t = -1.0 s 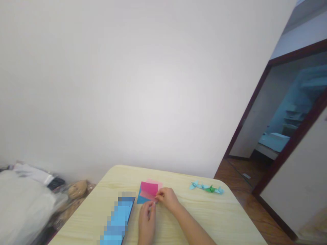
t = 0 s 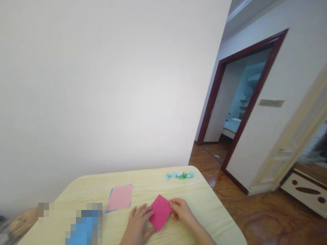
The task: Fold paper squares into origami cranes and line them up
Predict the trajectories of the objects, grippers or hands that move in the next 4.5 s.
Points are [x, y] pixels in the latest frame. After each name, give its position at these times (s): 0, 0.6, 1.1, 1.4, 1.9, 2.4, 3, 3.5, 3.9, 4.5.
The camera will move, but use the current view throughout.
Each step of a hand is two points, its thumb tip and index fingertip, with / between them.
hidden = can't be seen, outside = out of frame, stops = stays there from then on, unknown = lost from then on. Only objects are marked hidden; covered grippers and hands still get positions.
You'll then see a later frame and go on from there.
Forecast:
magenta paper square: [160, 212] [159, 201] [157, 198] [157, 199] [157, 204] [160, 202] [160, 195] [159, 196] stops
left hand: [155, 227]/[156, 214] [156, 206]/[155, 200] [157, 204]/[153, 198] [156, 207]/[153, 201] [154, 208]/[153, 207] [154, 207]/[152, 202] [153, 192]/[153, 192] [151, 192]/[149, 195] [150, 192]/[149, 197] [144, 190]/[145, 193]
right hand: [167, 200]/[167, 205] [164, 205]/[166, 204] [163, 201]/[164, 202] [160, 202]/[162, 193] [161, 206]/[161, 203] [167, 195]/[164, 199] [167, 188]/[165, 193] [165, 187]/[163, 191] stops

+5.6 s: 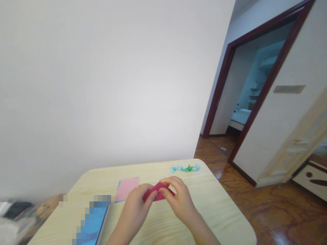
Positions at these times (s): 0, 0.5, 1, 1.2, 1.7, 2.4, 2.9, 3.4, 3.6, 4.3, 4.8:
magenta paper square: [157, 191] [153, 186] [153, 188] [152, 189] [150, 189] [150, 194] stops
left hand: [158, 191]/[159, 193] [152, 187]/[153, 188] [151, 188]/[150, 186] [149, 189]/[149, 185] [146, 190]/[145, 188] [148, 192]/[147, 189] [149, 193]/[148, 197] [149, 193]/[147, 198] [149, 193]/[147, 198] [148, 195]/[147, 195] [149, 192]/[147, 193]
right hand: [162, 189]/[161, 183] [165, 185]/[163, 183] [165, 184]/[166, 185] [166, 184]/[165, 185] [169, 183]/[164, 183] [167, 184]/[168, 189] [168, 183]/[168, 188] [168, 182]/[167, 187] [168, 183]/[167, 187] [158, 189]/[157, 189] [167, 176]/[164, 180]

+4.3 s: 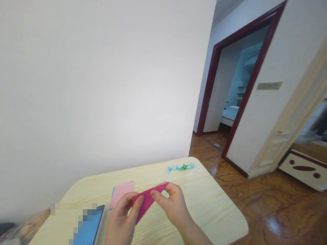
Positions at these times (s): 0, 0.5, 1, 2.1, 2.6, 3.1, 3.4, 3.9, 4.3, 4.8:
magenta paper square: [146, 200] [147, 197] [145, 195] [145, 213] [139, 204] [142, 204] [143, 205] [144, 205] [151, 214] [153, 200]
left hand: [143, 198]/[141, 198] [143, 195]/[141, 197] [141, 193]/[140, 195] [149, 189]/[144, 200] [139, 185]/[137, 193] [138, 186]/[138, 191] [138, 185]/[139, 189] [141, 186]/[141, 189] [134, 188]/[137, 189] [148, 202]/[147, 207]
right hand: [152, 191]/[151, 191] [160, 177]/[157, 182] [150, 188]/[150, 197] [146, 204]/[147, 209] [155, 210]/[153, 217] [161, 208]/[158, 215] [163, 205]/[160, 213] [164, 199]/[163, 202] [153, 205]/[153, 208] [154, 197]/[154, 194]

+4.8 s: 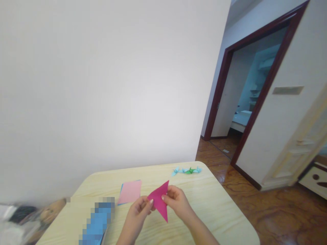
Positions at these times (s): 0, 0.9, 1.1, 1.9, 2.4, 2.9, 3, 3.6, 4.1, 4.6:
magenta paper square: [160, 199] [159, 194] [159, 194] [162, 194] [163, 194] [162, 196] [162, 196] [161, 198] [156, 195] [157, 193]
left hand: [155, 200]/[154, 205] [161, 208]/[158, 198] [158, 205]/[157, 201] [156, 203]/[155, 205] [156, 203]/[155, 206] [158, 202]/[156, 204] [158, 202]/[156, 204] [156, 204]/[155, 207] [154, 201]/[151, 206] [155, 199]/[151, 206]
right hand: [161, 197]/[161, 194] [167, 195]/[161, 194] [165, 198]/[163, 190] [164, 195]/[163, 197] [163, 196]/[163, 197] [161, 198]/[160, 199] [162, 197]/[161, 197] [167, 188]/[166, 187] [171, 184]/[165, 187] [158, 195]/[159, 207]

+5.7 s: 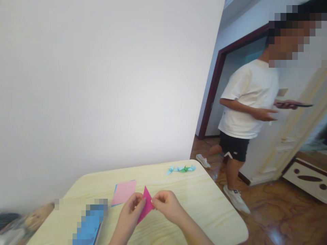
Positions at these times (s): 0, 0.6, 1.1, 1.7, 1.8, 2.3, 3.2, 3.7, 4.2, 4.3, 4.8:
magenta paper square: [147, 204] [145, 209] [151, 214] [154, 207] [151, 203] [148, 206] [151, 197] [151, 194] [148, 193] [149, 194] [145, 192]
left hand: [148, 196]/[147, 201] [146, 192]/[143, 203] [150, 199]/[148, 208] [151, 199]/[150, 205] [148, 197]/[147, 204] [151, 199]/[147, 204] [147, 198]/[146, 198] [150, 202]/[149, 202] [146, 199]/[148, 195] [147, 199]/[147, 195] [144, 199]/[142, 195]
right hand: [152, 200]/[150, 208] [152, 201]/[153, 207] [157, 204]/[158, 208] [155, 199]/[155, 204] [156, 200]/[156, 206] [154, 202]/[153, 209] [154, 198]/[157, 196] [155, 199]/[155, 197] [151, 204]/[150, 201] [149, 205]/[149, 202] [152, 199]/[152, 198]

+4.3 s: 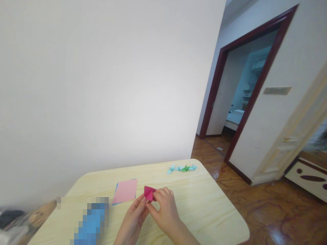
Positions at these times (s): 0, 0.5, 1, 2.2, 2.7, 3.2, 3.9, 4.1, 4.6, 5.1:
magenta paper square: [149, 193] [146, 191] [145, 192] [146, 194] [152, 197] [151, 200] [153, 197] [143, 194] [152, 201] [155, 208]
left hand: [147, 198]/[148, 194] [145, 198]/[143, 194] [144, 199]/[143, 196] [144, 199]/[143, 196] [149, 203]/[148, 200] [148, 203]/[143, 200] [151, 203]/[146, 199] [141, 197]/[136, 195] [149, 203]/[146, 202] [151, 214]/[152, 213]
right hand: [149, 204]/[150, 201] [152, 198]/[153, 198] [153, 194]/[158, 190] [152, 195]/[154, 190] [148, 203]/[151, 202] [162, 186]/[159, 192] [148, 209]/[151, 200] [154, 212]/[156, 203] [153, 203]/[151, 202] [155, 215]/[153, 209]

